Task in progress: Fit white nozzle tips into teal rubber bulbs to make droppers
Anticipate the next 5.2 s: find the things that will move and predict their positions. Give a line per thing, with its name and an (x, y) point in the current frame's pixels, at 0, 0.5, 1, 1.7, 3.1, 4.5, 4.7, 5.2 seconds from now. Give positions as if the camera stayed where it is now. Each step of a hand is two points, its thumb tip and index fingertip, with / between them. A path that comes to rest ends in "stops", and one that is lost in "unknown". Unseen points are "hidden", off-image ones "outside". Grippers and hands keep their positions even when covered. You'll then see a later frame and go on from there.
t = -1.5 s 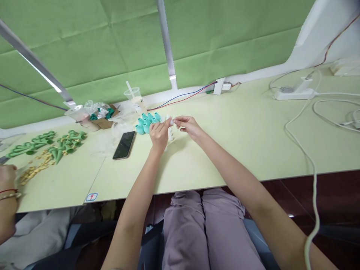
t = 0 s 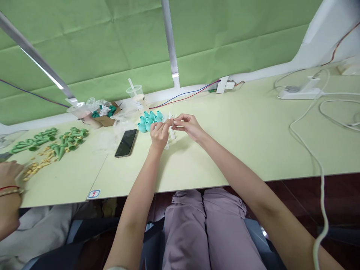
white plastic collar: (173, 121) (174, 121) (172, 122) (180, 117) (215, 117) stops
translucent white nozzle tip: hidden hidden hidden hidden (164, 143) (167, 118) (168, 118) (173, 120)
small white valve insert: hidden hidden hidden hidden hidden (178, 129) (177, 118) (175, 118)
left hand: (169, 125)/(170, 120) (171, 122)/(172, 119) (171, 121)/(171, 119) (177, 120)/(174, 114) (153, 116)/(158, 118) (164, 117)/(167, 114) (166, 117)/(168, 115) (173, 120)/(176, 118)
right hand: (174, 122)/(177, 123) (176, 121)/(178, 121) (174, 121)/(176, 120) (182, 111)/(182, 116) (163, 146)/(161, 142) (180, 129)/(178, 130) (179, 119)/(178, 119) (177, 118)/(176, 118)

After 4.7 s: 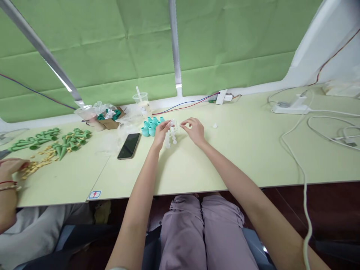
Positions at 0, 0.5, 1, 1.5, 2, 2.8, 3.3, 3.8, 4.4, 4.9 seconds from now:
white plastic collar: (215, 125) (215, 125) (215, 125) (215, 125) (215, 125) (215, 125) (215, 125) (215, 125) (215, 125) (205, 123)
translucent white nozzle tip: (172, 124) (176, 126) (177, 126) (177, 126) (180, 125) (179, 126) (180, 126) stops
left hand: (170, 123)/(172, 121) (176, 126)/(180, 124) (179, 125)/(181, 126) (178, 125)/(179, 126) (180, 126)/(180, 125) (179, 125)/(180, 126) (181, 128)/(180, 126) (182, 130)/(181, 126) stops
right hand: (182, 125)/(181, 125) (181, 124)/(179, 124) (180, 124)/(180, 124) (179, 126)/(179, 124) (180, 125)/(179, 121) (181, 126)/(179, 123) (182, 126)/(181, 123) (181, 128)/(182, 124) (181, 130)/(183, 125) (211, 122)/(213, 117)

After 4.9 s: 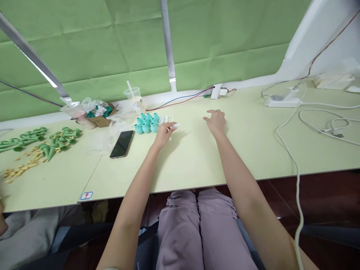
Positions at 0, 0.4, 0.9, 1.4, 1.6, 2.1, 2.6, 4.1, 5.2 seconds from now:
teal rubber bulb: (138, 129) (138, 129) (138, 129) (138, 129) (138, 129) (138, 129) (137, 129) (170, 127) (174, 132)
white plastic collar: (199, 118) (191, 117) (178, 121) (181, 126) (179, 124) (181, 122) (182, 123) (176, 125) (178, 131)
translucent white nozzle tip: (175, 125) (172, 124) (174, 123) (178, 127) (176, 125) (177, 123) (178, 124) (179, 124) (182, 129)
left hand: (176, 127)/(177, 124) (174, 125)/(175, 124) (175, 125)/(176, 124) (178, 128)/(179, 126) (176, 126)/(177, 124) (172, 124)/(170, 118) (139, 129)/(136, 128) (175, 127)/(173, 123) (177, 132)/(178, 128)
right hand: (206, 117)/(207, 113) (189, 116)/(191, 114) (179, 121)/(180, 119) (181, 126)/(182, 124) (180, 124)/(181, 122) (180, 121)/(180, 120) (180, 120)/(181, 120) (178, 125)/(178, 123) (178, 132)/(179, 129)

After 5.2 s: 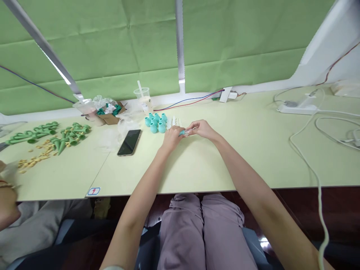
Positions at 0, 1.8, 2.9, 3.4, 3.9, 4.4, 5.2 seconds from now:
teal rubber bulb: (182, 133) (230, 116) (246, 120) stops
white plastic collar: (187, 132) (238, 109) (250, 111) stops
translucent white nozzle tip: (191, 130) (243, 104) (253, 106) stops
white plastic collar: (176, 139) (176, 139) (176, 139) (177, 138) (182, 125) (179, 127) (172, 124)
left hand: (185, 134)/(186, 130) (137, 129)/(140, 126) (142, 128)/(145, 125) (143, 126)/(147, 124) (164, 119)/(162, 115) (182, 126)/(181, 122) (174, 123)/(171, 120)
right hand: (187, 134)/(187, 130) (227, 113)/(232, 113) (199, 119)/(201, 112) (177, 138)/(176, 138) (184, 124)/(185, 124) (181, 127)/(181, 127) (180, 132)/(177, 133)

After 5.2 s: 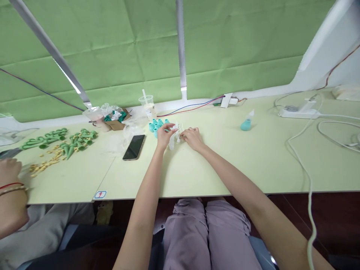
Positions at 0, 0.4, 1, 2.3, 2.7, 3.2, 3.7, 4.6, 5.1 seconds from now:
white plastic collar: (175, 129) (179, 130) (182, 130) (184, 133) (183, 134) (184, 133) (184, 132) (188, 129) (208, 128)
small white valve insert: (180, 137) (185, 129) (184, 129) hidden hidden hidden hidden hidden hidden
left hand: (177, 128)/(175, 125) (181, 130)/(179, 128) (186, 131)/(182, 128) (187, 132)/(188, 131) (187, 132)/(188, 132) (186, 131)/(188, 131) (187, 130)/(188, 131) (189, 129)/(187, 127) (163, 124)/(165, 125)
right hand: (183, 136)/(180, 137) (186, 129)/(185, 130) (184, 128)/(183, 130) (185, 134)/(187, 133) (184, 134)/(188, 133) (186, 134)/(189, 133) (187, 133)/(189, 129) (188, 128)/(188, 129) (211, 129)/(208, 127)

